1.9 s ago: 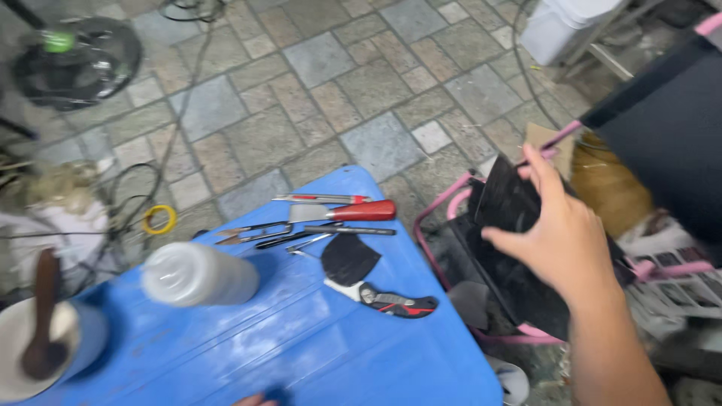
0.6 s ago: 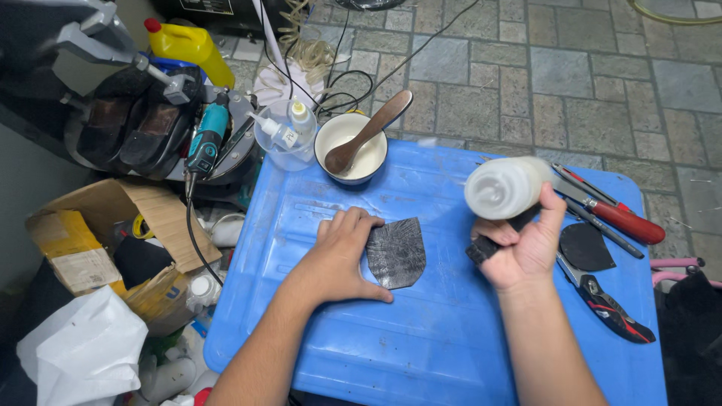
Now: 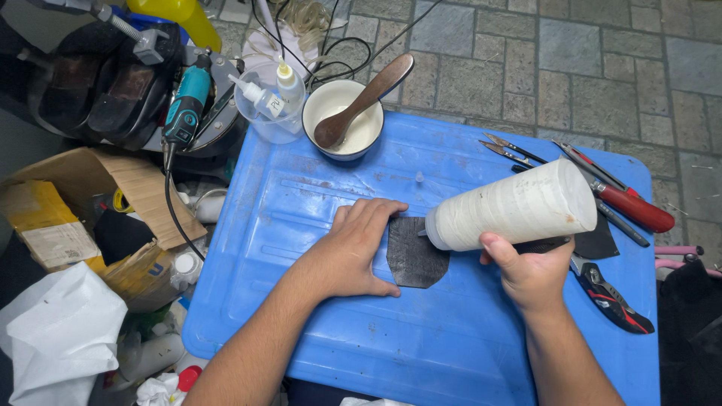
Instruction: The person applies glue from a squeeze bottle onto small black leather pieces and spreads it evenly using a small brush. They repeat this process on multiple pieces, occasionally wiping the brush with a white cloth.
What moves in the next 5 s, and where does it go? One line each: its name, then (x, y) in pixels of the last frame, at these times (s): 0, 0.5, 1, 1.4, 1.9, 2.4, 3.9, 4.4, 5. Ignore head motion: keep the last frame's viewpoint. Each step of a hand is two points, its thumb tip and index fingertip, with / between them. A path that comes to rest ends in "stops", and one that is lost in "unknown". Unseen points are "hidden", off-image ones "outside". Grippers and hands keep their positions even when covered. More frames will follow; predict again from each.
translucent white squeeze bottle: (513, 208) (505, 207) (521, 208) (514, 223) (482, 232) (497, 216) (519, 168) (533, 159) (533, 159)
small black leather piece: (417, 251) (417, 252) (417, 251) (414, 250) (403, 250) (413, 252) stops
small black brush: (541, 245) (528, 244) (546, 246) (543, 259) (513, 270) (519, 257) (494, 226) (472, 256) (461, 225)
right hand: (486, 235)/(504, 208) (473, 233)/(495, 205) (490, 232)/(515, 208) (484, 255)/(507, 217) (455, 266)/(475, 223) (464, 242)/(493, 208) (549, 172)/(464, 174) (495, 222)/(473, 221) (465, 220)/(464, 211)

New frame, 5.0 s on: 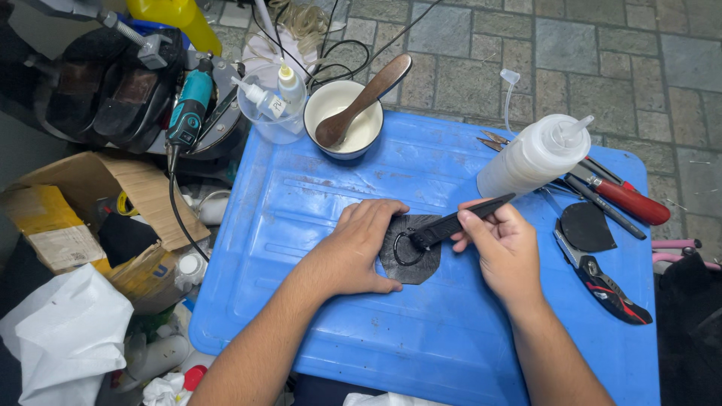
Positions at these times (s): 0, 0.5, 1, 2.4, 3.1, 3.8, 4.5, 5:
small black leather piece: (411, 248) (409, 249) (409, 246) (413, 254) (414, 259) (422, 263) (415, 258) (420, 260)
small black brush: (460, 221) (471, 209) (485, 196) (518, 219) (480, 233) (482, 230) (501, 222) (475, 231)
left hand: (396, 291)/(403, 207) (397, 289)/(402, 209) (402, 290)/(395, 213) (442, 295)/(379, 237) (395, 294)/(405, 206) (433, 299)/(385, 229) (447, 308)/(360, 228) (411, 299)/(415, 203)
right hand: (465, 216)/(463, 208) (470, 200)/(473, 191) (470, 201)/(474, 194) (509, 220)/(514, 213) (474, 235)/(479, 224) (483, 222)/(486, 211) (504, 221)/(508, 208) (473, 230)/(480, 219)

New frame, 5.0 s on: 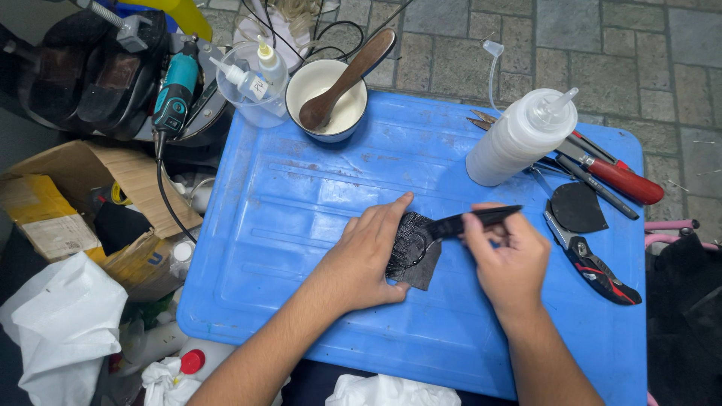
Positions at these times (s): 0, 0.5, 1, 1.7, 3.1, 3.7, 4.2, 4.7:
small black leather piece: (414, 251) (421, 253) (422, 253) (420, 250) (429, 261) (436, 261) stops
small black brush: (472, 221) (461, 225) (497, 208) (454, 223) (478, 218) (499, 214) (475, 218) (481, 236)
left hand: (405, 290)/(409, 193) (435, 288)/(389, 213) (436, 285)/(386, 217) (439, 279)/(383, 218) (422, 312)/(398, 208) (433, 302)/(414, 214) stops
right hand: (469, 221)/(477, 209) (466, 218)/(469, 205) (485, 206)/(489, 197) (465, 214)/(469, 203) (476, 219)/(479, 204) (494, 214)/(497, 207) (480, 217)/(484, 205) (491, 224)/(494, 211)

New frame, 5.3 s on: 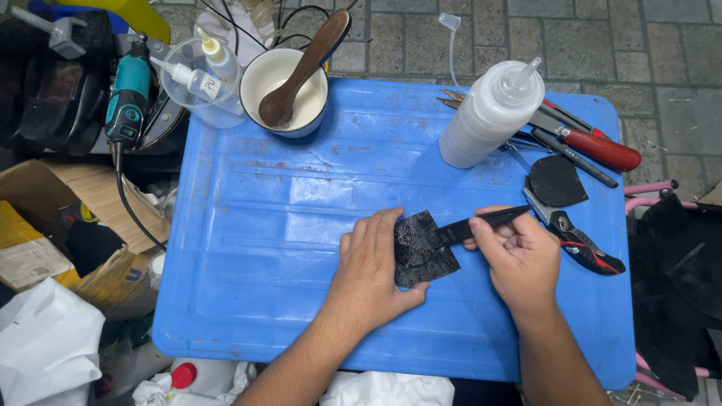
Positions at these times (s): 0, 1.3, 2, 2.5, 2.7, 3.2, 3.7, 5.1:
small black leather piece: (422, 249) (405, 260) (410, 262) (408, 255) (407, 255) (402, 258) (406, 262) (394, 272)
small black brush: (478, 226) (493, 225) (476, 226) (479, 217) (448, 236) (491, 222) (472, 226) (486, 224)
left hand: (423, 291)/(397, 208) (396, 320)/(399, 205) (413, 307)/(383, 225) (421, 296)/(375, 228) (425, 292)/(375, 230) (407, 317)/(371, 218) (382, 296)/(396, 206) (381, 325)/(381, 218)
right hand: (480, 224)/(485, 210) (498, 221)/(498, 210) (466, 222)/(475, 212) (468, 218)/(474, 208) (456, 225)/(463, 215) (498, 218)/(495, 206) (454, 230)/(467, 224) (471, 225)/(481, 214)

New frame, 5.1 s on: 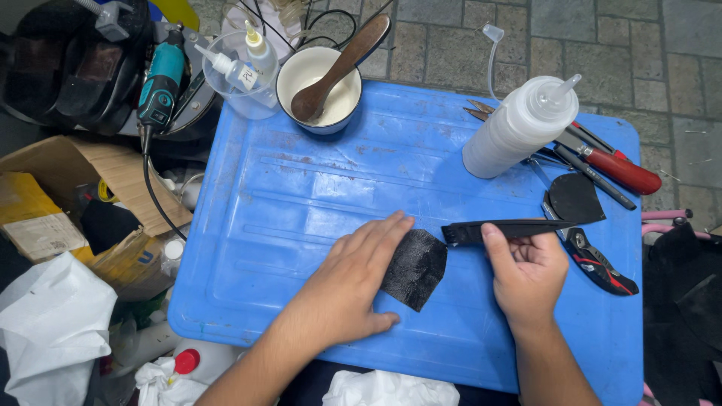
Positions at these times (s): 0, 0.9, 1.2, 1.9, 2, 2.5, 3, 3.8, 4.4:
small black leather piece: (414, 268) (434, 264) (431, 261) (454, 222) (454, 222) (455, 227) (427, 248) (429, 249) (527, 318)
small black brush: (504, 230) (499, 225) (496, 226) (516, 244) (510, 246) (540, 239) (494, 237) (526, 246) (609, 321)
left hand: (395, 320)/(406, 215) (440, 305)/(407, 228) (437, 299)/(400, 228) (446, 287)/(403, 226) (443, 293)/(401, 221) (442, 263)/(462, 177) (452, 274)/(402, 214) (434, 295)/(401, 215) (544, 361)/(558, 279)
right hand: (490, 230)/(501, 221) (476, 227)/(486, 222) (476, 228)/(483, 226) (500, 240)/(508, 239) (498, 246)/(507, 242) (522, 233)/(534, 230) (482, 235)/(493, 234) (519, 248)/(512, 224) (577, 330)/(565, 322)

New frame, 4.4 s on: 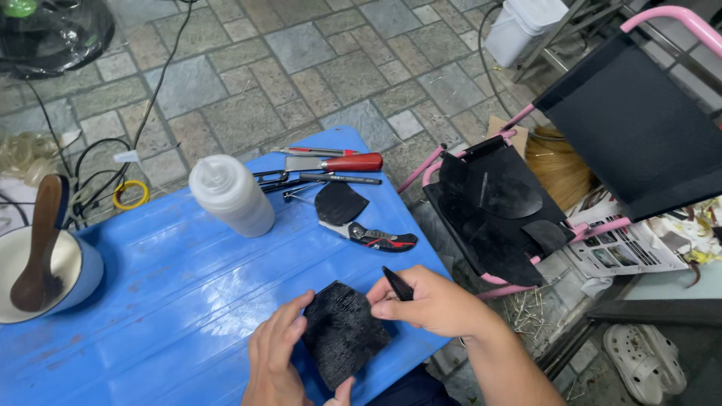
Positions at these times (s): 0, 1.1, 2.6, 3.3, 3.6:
small black leather piece: (342, 333) (505, 146) hidden hidden hidden
small black brush: (397, 285) (551, 154) (460, 212) (220, 342) (240, 315)
left hand: (356, 368)/(296, 314) (316, 348)/(320, 337) outside outside (141, 395)/(116, 366)
right hand: (379, 312)/(375, 309) (559, 132)/(537, 140) (470, 208)/(458, 202) (230, 334)/(209, 330) (242, 322)/(232, 306)

